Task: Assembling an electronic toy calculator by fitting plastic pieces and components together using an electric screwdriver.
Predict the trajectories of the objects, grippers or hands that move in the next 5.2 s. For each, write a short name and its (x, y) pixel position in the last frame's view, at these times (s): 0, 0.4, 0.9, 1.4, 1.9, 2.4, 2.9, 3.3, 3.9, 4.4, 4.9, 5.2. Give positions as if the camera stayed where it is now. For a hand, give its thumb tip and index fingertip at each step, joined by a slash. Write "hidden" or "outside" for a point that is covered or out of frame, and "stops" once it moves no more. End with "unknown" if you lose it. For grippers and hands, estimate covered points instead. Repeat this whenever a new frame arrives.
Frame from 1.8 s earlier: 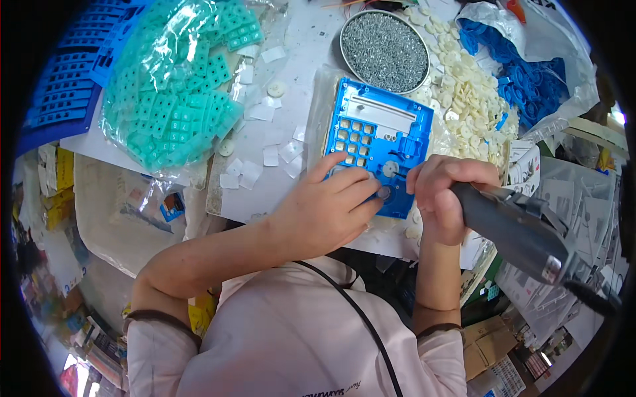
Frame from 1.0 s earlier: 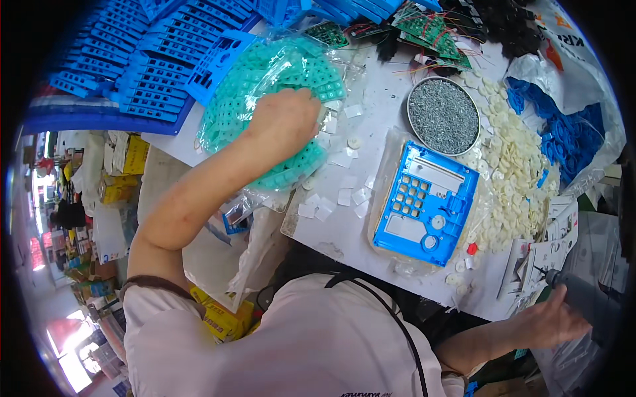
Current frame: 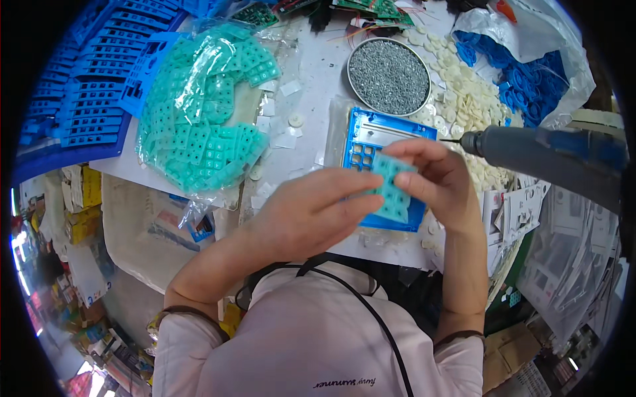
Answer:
green rubber keypad: (392, 188) (365, 161) (351, 150) (367, 162) (384, 174) stops
brown circuit board with wires: hidden hidden hidden hidden hidden (359, 41) (313, 153) (315, 166) (276, 149) (311, 183) (284, 161) (284, 162)
left hand: (350, 210)/(380, 192) (320, 191)/(343, 179) (336, 203)/(351, 190) (341, 22)/(343, 14) outside (333, 60)/(350, 54) (300, 159)/(314, 128) (295, 165)/(310, 147) (245, 149)/(271, 117) (287, 177)/(308, 160) (263, 161)/(276, 136) (252, 152)/(278, 130)
right hand: (398, 167)/(387, 150) (373, 167)/(368, 149) (363, 216)/(368, 161) (346, 243)/(356, 172) (344, 235)/(355, 171) (400, 161)/(406, 130) (350, 183)/(348, 157) (367, 148)/(347, 143) (320, 158)/(318, 163) (339, 162)/(309, 149) (360, 150)/(359, 147) (371, 160)/(362, 164)

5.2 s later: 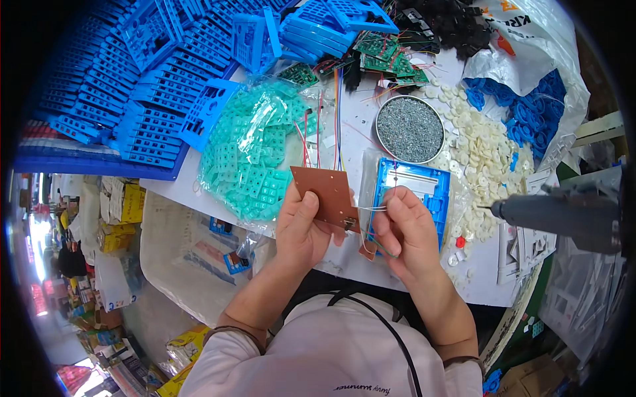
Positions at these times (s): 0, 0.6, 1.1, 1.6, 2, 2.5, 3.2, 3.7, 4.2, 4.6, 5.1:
brown circuit board with wires: (326, 198) (311, 189) (326, 203) (356, 257) (404, 310) (411, 218) (399, 205) stops
left hand: (303, 189)/(322, 174) (287, 184)/(312, 167) (302, 187)/(328, 175) (343, 263)/(347, 250) (383, 317)/(385, 300) (370, 274)/(369, 229) (364, 267)/(369, 226) (376, 266)/(386, 226) (388, 153)/(392, 141) (406, 118)/(403, 112) (418, 147)/(405, 140)
right hand: (392, 198)/(385, 202) (373, 201)/(353, 195) (364, 216)/(363, 202) (423, 318)/(425, 281) (394, 340)/(392, 315) (413, 214)/(412, 195) (398, 198)/(399, 181) (394, 250)/(396, 217) (392, 253)/(395, 218) (394, 258)/(394, 221) (537, 228)/(544, 184)

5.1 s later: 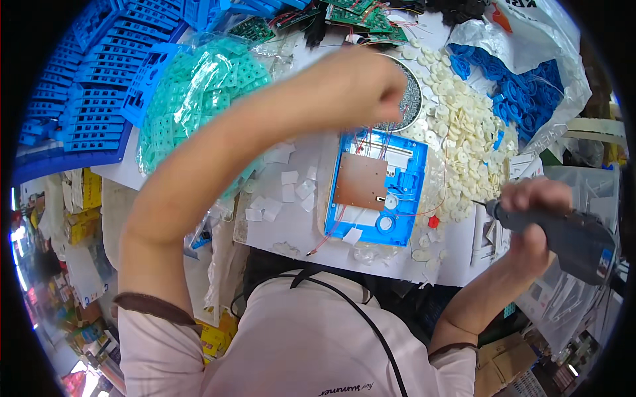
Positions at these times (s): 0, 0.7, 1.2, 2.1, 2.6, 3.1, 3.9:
grey electric screwdriver: (556, 233) (510, 283) (521, 264) (502, 205) (489, 205) (495, 231) (505, 203)
left hand: (394, 114)/(377, 105) (374, 232)/(386, 221) (378, 87)/(372, 82) (357, 207)/(354, 203) (349, 206)/(350, 205) (359, 205)/(361, 202) (374, 97)/(371, 91)
right hand: (534, 234)/(546, 181) (481, 320)/(491, 261) (498, 298)/(510, 229) (437, 198)/(439, 152) (400, 186)/(419, 164) (443, 251)/(442, 181) (459, 221)/(459, 156)

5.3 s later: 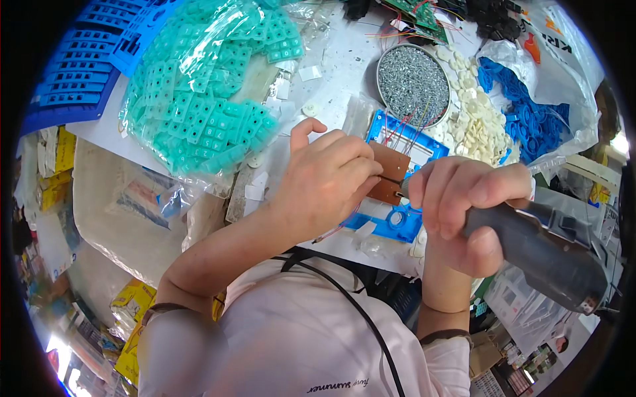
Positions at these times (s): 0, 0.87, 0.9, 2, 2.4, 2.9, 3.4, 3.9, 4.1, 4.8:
grey electric screwdriver: (522, 243) (500, 274) (501, 276) (551, 255) (561, 251) stops
white square backing paper: (365, 230) (365, 230) (365, 230) (365, 230) (373, 219) (383, 206) (372, 204) hidden hidden hidden
left hand: (367, 180)/(375, 173) (363, 204)/(369, 196) (364, 205)/(369, 198) (355, 215)/(362, 202) (364, 215)/(366, 210) (371, 214)/(367, 204) (364, 211)/(368, 202) stops
right hand: (483, 266)/(487, 193) (454, 274)/(463, 225) (456, 277)/(466, 227) (540, 252)/(554, 185) (429, 235)/(447, 219) (377, 217)/(387, 216) (380, 203)/(381, 200) stops

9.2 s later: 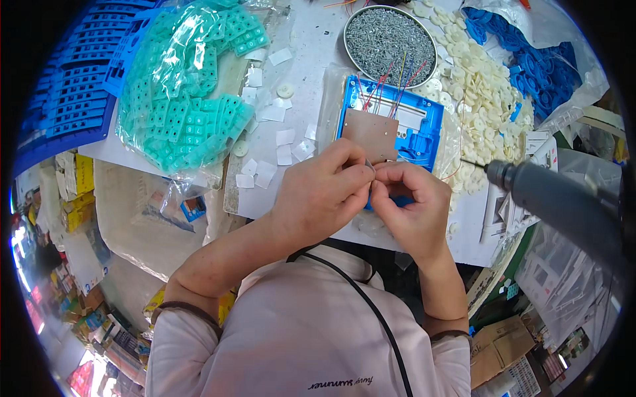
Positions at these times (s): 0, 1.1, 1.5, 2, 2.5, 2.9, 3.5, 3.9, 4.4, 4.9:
white square backing paper: (370, 167) hidden hidden (371, 181) (359, 186) (370, 181) hidden hidden hidden hidden
left hand: (360, 185)/(367, 178) (359, 165)/(363, 155) (357, 177)/(362, 156) (371, 178)/(354, 183) (379, 174)/(358, 184) (355, 187)/(348, 187) (354, 189)/(349, 185) (360, 188)/(352, 185) (313, 206)/(307, 193) (315, 159)/(311, 168)
right hand: (376, 185)/(377, 175) (369, 195)/(369, 182) (371, 197)/(371, 185) (379, 200)/(373, 187) (376, 196)/(372, 182) (386, 203)/(378, 182) (371, 213)/(368, 185) (366, 212)/(365, 183) (368, 216)/(366, 181) (366, 217)/(354, 179)

